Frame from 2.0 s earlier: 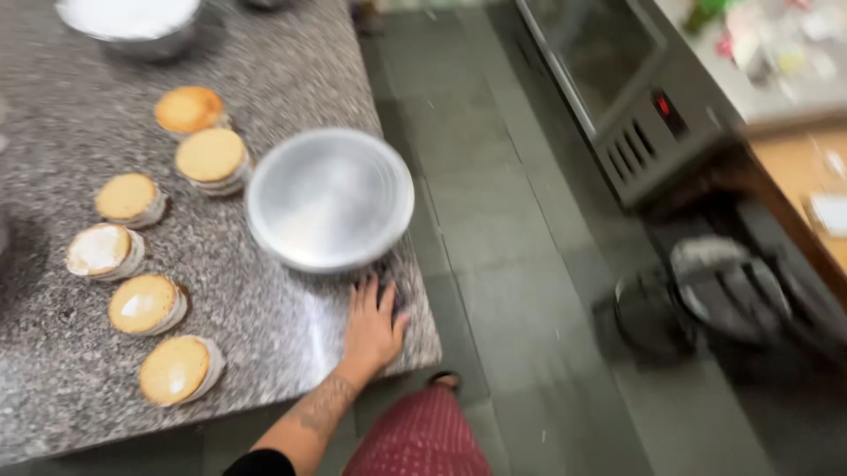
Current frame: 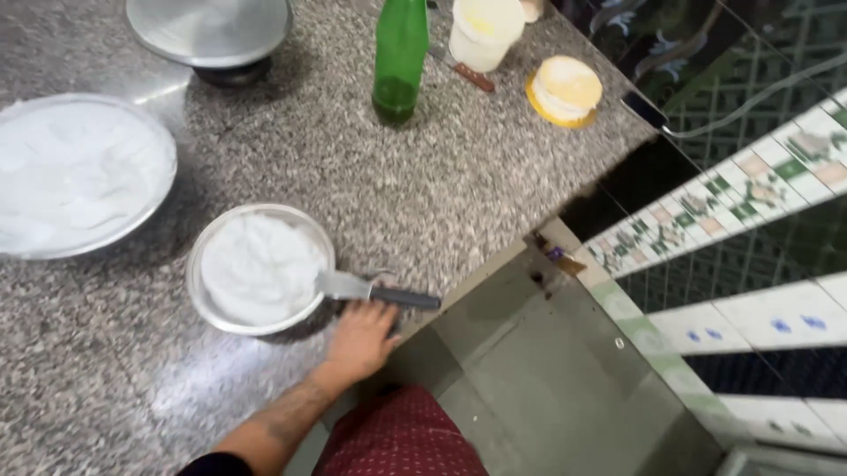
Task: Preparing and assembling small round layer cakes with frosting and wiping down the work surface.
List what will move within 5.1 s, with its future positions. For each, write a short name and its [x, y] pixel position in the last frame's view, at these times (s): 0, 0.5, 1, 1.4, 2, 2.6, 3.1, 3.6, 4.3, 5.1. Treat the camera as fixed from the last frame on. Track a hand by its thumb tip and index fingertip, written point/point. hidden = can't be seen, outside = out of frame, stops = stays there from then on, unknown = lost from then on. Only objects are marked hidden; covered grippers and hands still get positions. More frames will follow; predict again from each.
dark plaid cloth: [377, 307] [415, 263] [318, 378] [100, 475] [105, 468] stops
black-handled palette knife: [368, 291] [368, 291] [368, 291] [350, 280] [351, 323] [372, 295] [378, 246] [368, 276] [387, 234] [397, 240]
small steel bowl of white frosting: [261, 268] [261, 268] [261, 268] [261, 268] [260, 266] [281, 272] [289, 263] [301, 254] [293, 261] [301, 250]
left hand: [399, 338]/[394, 302] [439, 284]/[443, 253] [323, 387]/[306, 378] [200, 382]/[129, 395] [312, 318]/[237, 286] [313, 333]/[212, 329] [355, 349]/[267, 314] [351, 314]/[291, 283] [347, 344]/[268, 301] [329, 308]/[255, 275]

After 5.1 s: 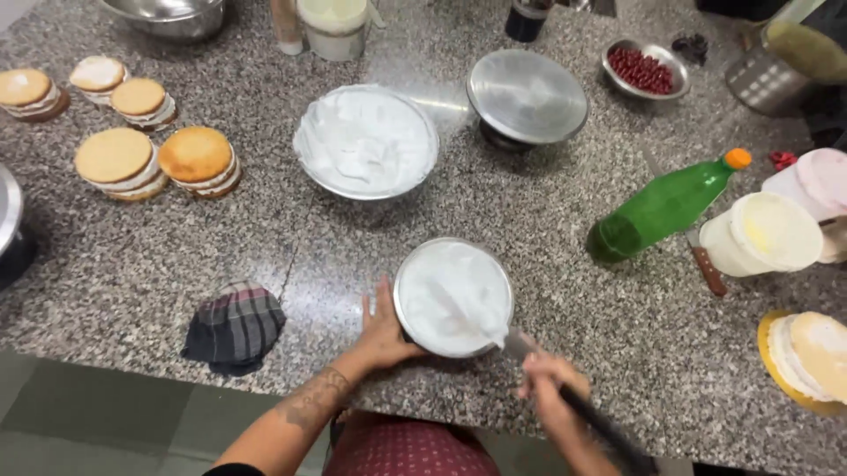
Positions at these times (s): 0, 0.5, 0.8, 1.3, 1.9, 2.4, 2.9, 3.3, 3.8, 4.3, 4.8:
black-handled palette knife: [532, 357] [509, 390] [541, 366] [484, 376] [484, 389] [508, 369] [483, 371] [482, 371] [482, 355] [515, 385] [535, 440]
small steel bowl of white frosting: [454, 297] [454, 302] [457, 305] [465, 307] [450, 297] [450, 298] [450, 298] [451, 297] [441, 297] stops
left hand: [435, 356]/[409, 286] [435, 362]/[400, 291] [421, 390]/[390, 301] [460, 363]/[448, 319] [437, 366]/[384, 296] [447, 364]/[422, 299] [428, 364]/[388, 302] [428, 366]/[388, 308] [425, 354]/[385, 302] [452, 357]/[402, 304] [463, 357]/[394, 306]
right hand: [525, 363]/[519, 365] [502, 392]/[493, 396] [538, 367]/[531, 372] [493, 366]/[489, 373] [472, 386]/[468, 393] [505, 374]/[501, 379] [469, 380]/[484, 350] [474, 379]/[483, 348] [470, 350]/[473, 326] [493, 363]/[491, 348] outside/[535, 456]

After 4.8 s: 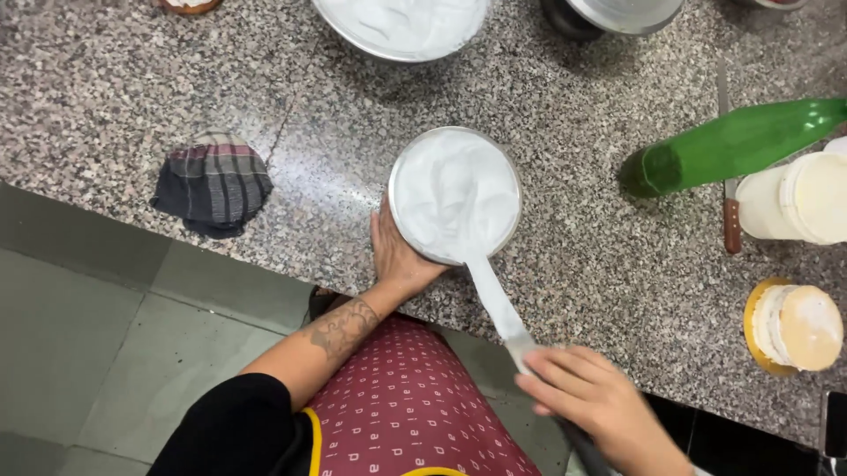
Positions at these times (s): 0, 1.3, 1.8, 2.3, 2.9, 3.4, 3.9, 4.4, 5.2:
black-handled palette knife: [527, 357] [545, 286] [478, 310] [554, 273] [479, 280] [547, 267] [510, 299] [461, 304] [469, 298]
small steel bowl of white frosting: [455, 196] [456, 203] [469, 208] [466, 210] [474, 204] [471, 201] [476, 201] [478, 214] [482, 221]
left hand: [463, 261]/[399, 193] [432, 277]/[380, 194] [447, 259]/[429, 182] [425, 318]/[408, 216] [451, 281]/[438, 224] [428, 283]/[397, 189] [435, 249]/[391, 160] [446, 277]/[440, 206] [453, 275]/[458, 214]
right hand: [537, 401]/[524, 371] [550, 295]/[544, 289] [473, 312]/[464, 314] [552, 270]/[548, 275] [472, 284]/[469, 291] [551, 274]/[546, 281] [511, 316]/[501, 318] [466, 303]/[460, 309] [482, 292]/[471, 295]

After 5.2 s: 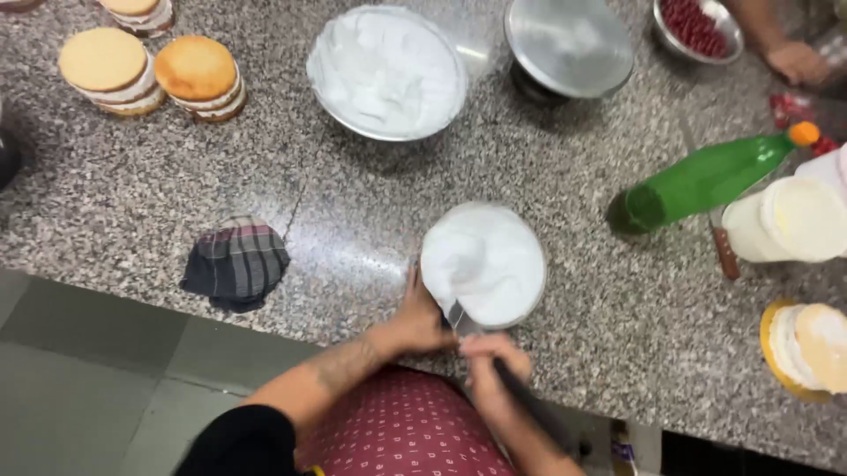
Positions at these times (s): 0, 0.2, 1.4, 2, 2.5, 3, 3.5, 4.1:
black-handled palette knife: [479, 341] [551, 317] [475, 340] [537, 310] [473, 331] [521, 319] [555, 378] [609, 379]
small steel bowl of white frosting: [483, 266] [466, 254] [460, 235] [452, 249] [465, 243] [461, 251] [459, 243] [463, 240]
left hand: [461, 320]/[460, 261] [441, 333]/[403, 251] [452, 307]/[442, 254] [429, 333]/[388, 249] [454, 305]/[440, 262] [462, 319]/[422, 251] [472, 303]/[410, 253] [469, 302]/[420, 256]
right hand: [491, 334]/[481, 338] [554, 334]/[550, 340] [469, 339]/[466, 345] [537, 309]/[528, 317] [481, 313]/[474, 319] [533, 322]/[524, 333] [596, 427]/[583, 405] [636, 398]/[629, 388]

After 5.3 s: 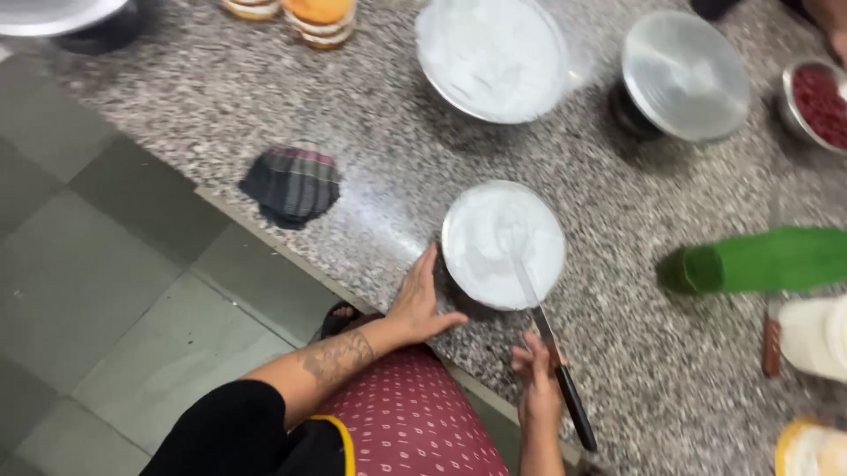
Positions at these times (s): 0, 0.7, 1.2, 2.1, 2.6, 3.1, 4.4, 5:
dark plaid cloth: [291, 184] [337, 119] [350, 269] [252, 176] [243, 122] [250, 120] [254, 119] [343, 137]
left hand: [463, 318]/[425, 247] [378, 124]/[369, 99] [376, 300]/[387, 293] [269, 159]/[278, 147] [225, 155]/[243, 128] [232, 156]/[251, 128] [240, 152]/[251, 123] [339, 169]/[366, 134]
right hand: [547, 350]/[537, 338] [473, 431]/[473, 421] [401, 378]/[400, 368] [311, 310]/[325, 301] [320, 7]/outside [425, 35]/[595, 35] [288, 182]/[329, 170] [305, 282]/[341, 279]

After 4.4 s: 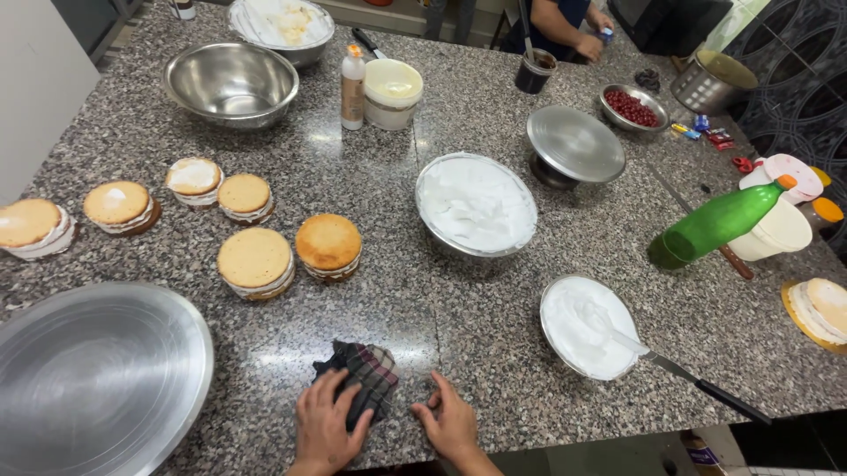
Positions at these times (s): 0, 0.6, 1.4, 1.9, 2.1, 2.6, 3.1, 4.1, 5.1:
dark plaid cloth: [356, 379] [436, 339] [544, 400] [545, 367] [543, 358] stops
black-handled palette knife: [666, 365] [666, 365] [665, 364] [633, 368] [641, 405] [627, 403] [686, 414] [638, 374] [679, 380]
left hand: [370, 417]/[360, 385] [455, 367]/[450, 324] [559, 432]/[552, 397] [595, 391]/[543, 349] [597, 385]/[542, 343] [593, 383]/[540, 343] [590, 381]/[545, 344] stops
right hand: [413, 408]/[435, 371] outside/[508, 451] [674, 369]/[675, 356] [641, 402]/[634, 369] [665, 444]/[645, 405] [637, 420]/[633, 431] [735, 471]/[717, 439] [661, 418]/[652, 385] [714, 419]/[692, 389]

